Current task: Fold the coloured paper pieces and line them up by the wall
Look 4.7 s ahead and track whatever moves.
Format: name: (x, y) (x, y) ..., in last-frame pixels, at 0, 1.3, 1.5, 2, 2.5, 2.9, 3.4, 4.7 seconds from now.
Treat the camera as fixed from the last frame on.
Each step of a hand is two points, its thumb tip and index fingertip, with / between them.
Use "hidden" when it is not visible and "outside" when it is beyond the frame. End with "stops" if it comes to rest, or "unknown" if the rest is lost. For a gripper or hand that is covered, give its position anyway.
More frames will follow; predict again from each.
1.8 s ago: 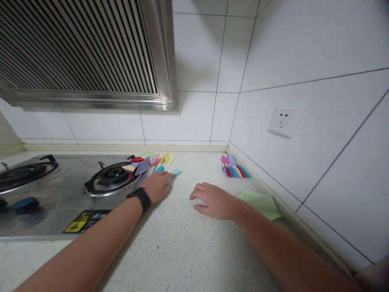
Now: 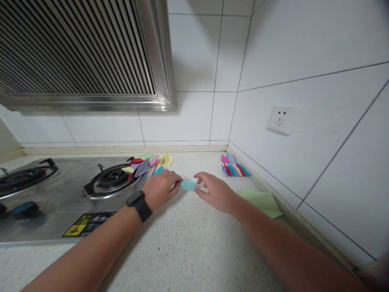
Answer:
left hand: (179, 183)/(182, 183) (192, 190)/(191, 192) (192, 188)/(190, 193) (192, 192)/(191, 195) (189, 185)/(190, 186) (186, 178)/(191, 191) (191, 185)/(189, 189) (190, 185)/(188, 192)
right hand: (197, 191)/(194, 180) (193, 187)/(193, 187) (194, 182)/(193, 185) (194, 183)/(194, 188) (197, 179)/(196, 183) (195, 189)/(192, 186) (192, 187)/(194, 187) (193, 195)/(198, 197)

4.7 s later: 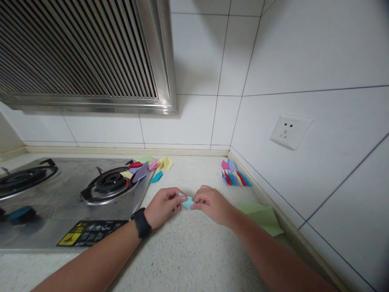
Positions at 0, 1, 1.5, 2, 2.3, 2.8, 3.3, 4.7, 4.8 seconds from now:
light blue folded paper: (188, 203) (193, 186) (199, 181) (222, 157) (225, 164) stops
left hand: (188, 196)/(186, 202) (191, 193)/(193, 189) (196, 183)/(194, 188) (220, 160)/(218, 162) (224, 167)/(222, 169) (226, 167)/(223, 170) (221, 165)/(216, 171) (187, 204)/(184, 206) (186, 203)/(183, 205)
right hand: (190, 207)/(196, 208) (194, 195)/(197, 201) (198, 190)/(201, 189) (189, 223)/(192, 225) (190, 223)/(197, 227) (191, 217)/(199, 221) (190, 217)/(198, 222) (189, 203)/(198, 211) (190, 201)/(199, 209)

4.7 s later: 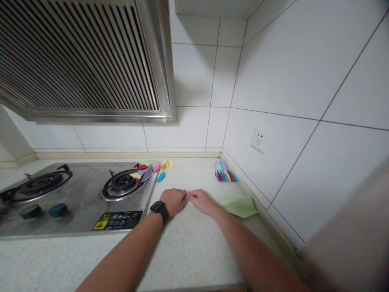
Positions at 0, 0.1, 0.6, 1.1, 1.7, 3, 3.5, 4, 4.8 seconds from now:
teal folded paper: (161, 177) (161, 177) (161, 177) (162, 175) (165, 176) (188, 180) (191, 186) (188, 185) (191, 186)
left hand: (186, 198)/(184, 200) (186, 198)/(183, 200) (174, 191)/(175, 187) (164, 186)/(165, 178) (166, 186)/(167, 182) (182, 184)/(182, 185) (184, 189)/(186, 190) (185, 188)/(184, 185) (186, 189)/(187, 188)
right hand: (188, 197)/(195, 202) (189, 196)/(196, 201) (190, 194)/(198, 197) (190, 200)/(197, 203) (189, 200)/(197, 204) (198, 184)/(201, 188) (197, 183)/(197, 183) (196, 183)/(196, 185) (198, 187)/(195, 186)

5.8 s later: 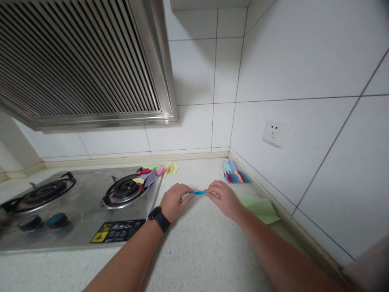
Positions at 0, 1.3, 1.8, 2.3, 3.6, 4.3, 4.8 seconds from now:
left hand: (194, 194)/(194, 193) (193, 196)/(195, 192) (193, 195)/(194, 194) (195, 198)/(197, 197) (197, 201)/(199, 199) (193, 197)/(196, 195) (191, 194)/(192, 191)

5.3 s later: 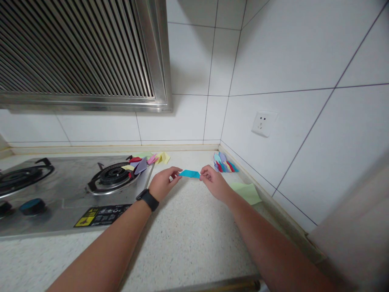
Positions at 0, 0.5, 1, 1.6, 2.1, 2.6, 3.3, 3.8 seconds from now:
teal folded paper: (190, 174) (190, 177) (190, 177) (196, 170) (211, 166) stops
left hand: (181, 177)/(182, 171) (179, 175)/(181, 174) (179, 174)/(180, 174) (174, 175)/(175, 173) (179, 184)/(179, 186) (179, 186)/(179, 187) stops
right hand: (201, 177)/(200, 175) (202, 179)/(201, 180) (202, 180)/(198, 179) (202, 184)/(198, 175) (207, 180)/(211, 173) (208, 180)/(213, 174) stops

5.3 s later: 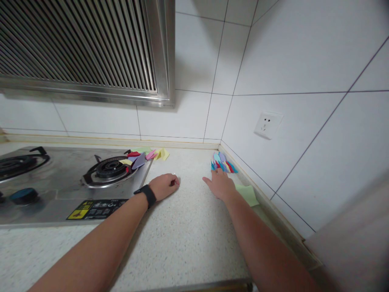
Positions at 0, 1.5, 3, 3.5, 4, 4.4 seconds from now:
small yellow folded paper: (125, 161) hidden (187, 170) (186, 174) (189, 173) (189, 174)
left hand: (178, 185)/(178, 186) (122, 165)/(132, 157) (186, 176)/(188, 169) (185, 179)/(186, 172) (182, 175)/(183, 174) (181, 175)/(183, 175)
right hand: (205, 177)/(212, 174) (186, 191)/(182, 186) (193, 176)/(192, 166) (193, 178)/(193, 173) (198, 175)/(198, 175) (197, 176)/(196, 175)

